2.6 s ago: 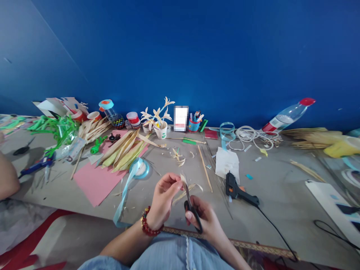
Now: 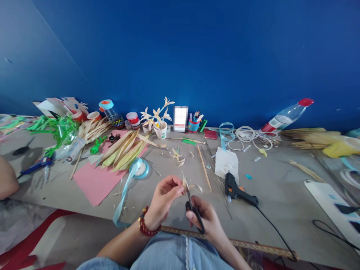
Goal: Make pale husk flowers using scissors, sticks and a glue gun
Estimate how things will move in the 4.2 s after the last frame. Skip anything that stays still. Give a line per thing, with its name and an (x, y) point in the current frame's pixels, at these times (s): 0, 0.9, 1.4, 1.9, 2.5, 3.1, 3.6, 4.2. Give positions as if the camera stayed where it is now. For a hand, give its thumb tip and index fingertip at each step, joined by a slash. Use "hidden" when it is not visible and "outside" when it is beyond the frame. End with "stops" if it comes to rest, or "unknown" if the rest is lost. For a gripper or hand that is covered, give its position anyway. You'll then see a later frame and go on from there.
black-handled scissors: (190, 202) (190, 203) (199, 196) (202, 197) (210, 197) (214, 197) (218, 189) (210, 186)
small pale husk petal: (184, 184) (184, 187) (180, 182) (186, 166) stops
left hand: (185, 187)/(182, 187) (185, 187)/(182, 188) (180, 182)/(178, 184) (186, 167)/(184, 170) (185, 165)/(185, 167) (184, 191)/(183, 192) (186, 195)/(183, 199) (193, 199)/(190, 198)
right hand: (188, 213)/(193, 215) (188, 213)/(194, 216) (194, 201)/(198, 208) (195, 201)/(205, 208) (202, 200)/(207, 206) (205, 199)/(206, 200) (205, 194)/(204, 191) (194, 194)/(199, 190)

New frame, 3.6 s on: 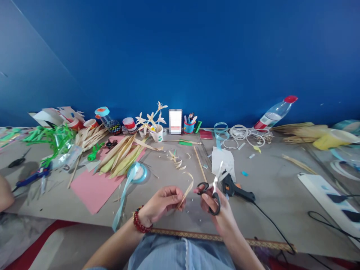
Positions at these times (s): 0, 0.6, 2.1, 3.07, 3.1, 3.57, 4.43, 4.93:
black-handled scissors: (214, 187) (205, 186) (199, 186) (202, 184) (202, 184) (201, 184) (190, 195) (192, 193)
left hand: (183, 195)/(180, 200) (189, 199)/(187, 198) (184, 194)/(182, 195) (187, 191)/(184, 191) (188, 191)/(184, 191) (186, 191)/(184, 193) (135, 160)/(139, 159) (147, 148)/(150, 150)
right hand: (202, 193)/(201, 190) (191, 193)/(196, 190) (188, 194)/(192, 190) (188, 191)/(191, 186) (189, 190)/(191, 185) (188, 190)/(191, 187) (190, 199)/(197, 201) (198, 198)/(199, 197)

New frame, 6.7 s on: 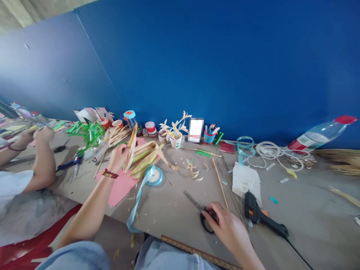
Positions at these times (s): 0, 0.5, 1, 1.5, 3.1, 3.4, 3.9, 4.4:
black-handled scissors: (201, 210) (211, 213) (211, 213) hidden (203, 210) (203, 212) (202, 213) (191, 189)
broad tan husk leaf: (131, 149) (196, 203) (202, 209) (197, 200) (108, 183) stops
bundle of pale corn husks: (156, 151) (156, 151) (156, 151) (157, 151) (154, 146) (129, 149) (151, 187) (175, 202)
round corn husk stem base: hidden hidden hidden hidden hidden (135, 127) (145, 150) (179, 178)
left hand: (129, 149)/(130, 151) (179, 198)/(181, 199) (152, 157)/(155, 158) (187, 212)/(190, 204) (150, 140)/(155, 138) (133, 126)/(135, 123) (140, 150)/(148, 140) (180, 179)/(175, 176)
right hand: (206, 210)/(209, 213) (185, 210)/(188, 219) (195, 212)/(203, 225) (195, 210)/(194, 207) (211, 220)/(210, 216) (208, 222)/(207, 220) (201, 225)/(201, 221) (179, 194)/(183, 191)

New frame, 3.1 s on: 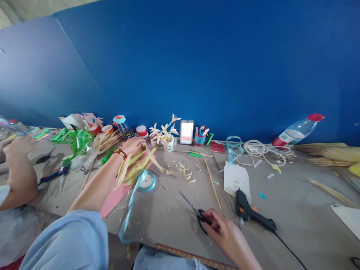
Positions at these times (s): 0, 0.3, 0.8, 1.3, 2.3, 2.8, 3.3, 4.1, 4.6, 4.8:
black-handled scissors: (196, 212) (196, 214) (195, 215) (182, 192) (189, 212) (184, 211) (184, 207) (181, 202) (198, 206) (199, 213)
bundle of pale corn husks: (146, 151) (119, 156) (140, 195) (167, 207) (154, 205) (158, 208) (165, 217) (164, 218) (169, 223) (168, 225)
long narrow husk strip: hidden hidden hidden hidden hidden hidden (138, 220) (137, 213) (134, 179) (131, 189)
round corn husk stem base: hidden (124, 132) (134, 156) (172, 182) (172, 177) (173, 180) (178, 189) (176, 189) (183, 194) (184, 194)
left hand: (141, 145)/(147, 143) (122, 132)/(125, 128) (128, 157)/(137, 146) (172, 183)/(167, 180) (162, 184)/(166, 180) (160, 183)/(161, 188) (166, 193)/(165, 200) (161, 192)/(160, 199) (143, 171)/(143, 166) (178, 201)/(175, 194)
right hand: (205, 222)/(204, 218) (202, 225)/(201, 222) (194, 228)/(194, 224) (171, 199)/(176, 195) (185, 218)/(190, 219) (181, 211)/(184, 223) (185, 206)/(182, 219) (179, 203)/(184, 217) (195, 207)/(197, 219) (195, 213)/(198, 227)

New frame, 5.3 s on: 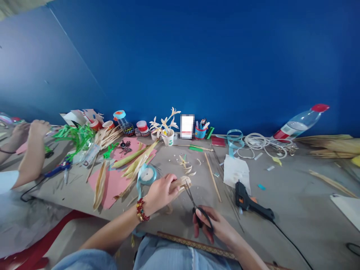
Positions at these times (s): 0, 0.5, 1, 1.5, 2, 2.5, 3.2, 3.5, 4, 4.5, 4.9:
black-handled scissors: (196, 208) (198, 208) (197, 211) (198, 209) (198, 215) (197, 212) (199, 212) (201, 217) (203, 217) (194, 208) (193, 207)
bundle of pale corn husks: (166, 196) (161, 193) (155, 189) (149, 180) (148, 179) (148, 182) (145, 183) (148, 179) (158, 193) (161, 200) (161, 200)
right hand: (194, 207)/(195, 222) (198, 207)/(199, 224) (190, 215)/(204, 228) (199, 206)/(197, 231) (200, 212)/(198, 240) (199, 209)/(197, 236) (201, 208)/(203, 234) (198, 217)/(207, 236) (199, 228)/(210, 234) (187, 215)/(196, 220) (187, 210)/(199, 222)

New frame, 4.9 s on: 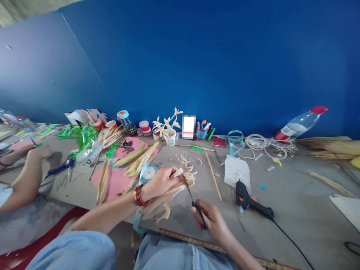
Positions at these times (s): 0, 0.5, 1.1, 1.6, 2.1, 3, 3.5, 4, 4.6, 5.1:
black-handled scissors: (194, 204) (192, 203) (190, 200) (189, 199) (188, 201) (197, 204) (202, 207) (209, 205) (212, 207) (210, 205)
bundle of pale corn husks: (164, 197) (165, 199) (163, 200) (161, 201) (161, 203) (146, 181) (142, 168) (139, 158) stops
round corn husk stem base: (189, 179) (190, 180) (190, 180) (189, 181) (185, 181) (190, 195) (190, 195) (190, 195) (190, 195) (146, 191)
left hand: (182, 176)/(178, 181) (180, 179)/(180, 184) (182, 180)/(180, 186) (182, 181)/(183, 185) (182, 183)/(176, 189) (160, 161)/(161, 171) unknown
right hand: (189, 207)/(200, 219) (187, 205)/(194, 214) (183, 201)/(190, 212) (180, 200)/(189, 209) (182, 200)/(190, 215) (194, 204)/(194, 222) (195, 214)/(200, 219) (199, 207)/(202, 213) (201, 208)/(206, 214) (201, 211)/(203, 210)

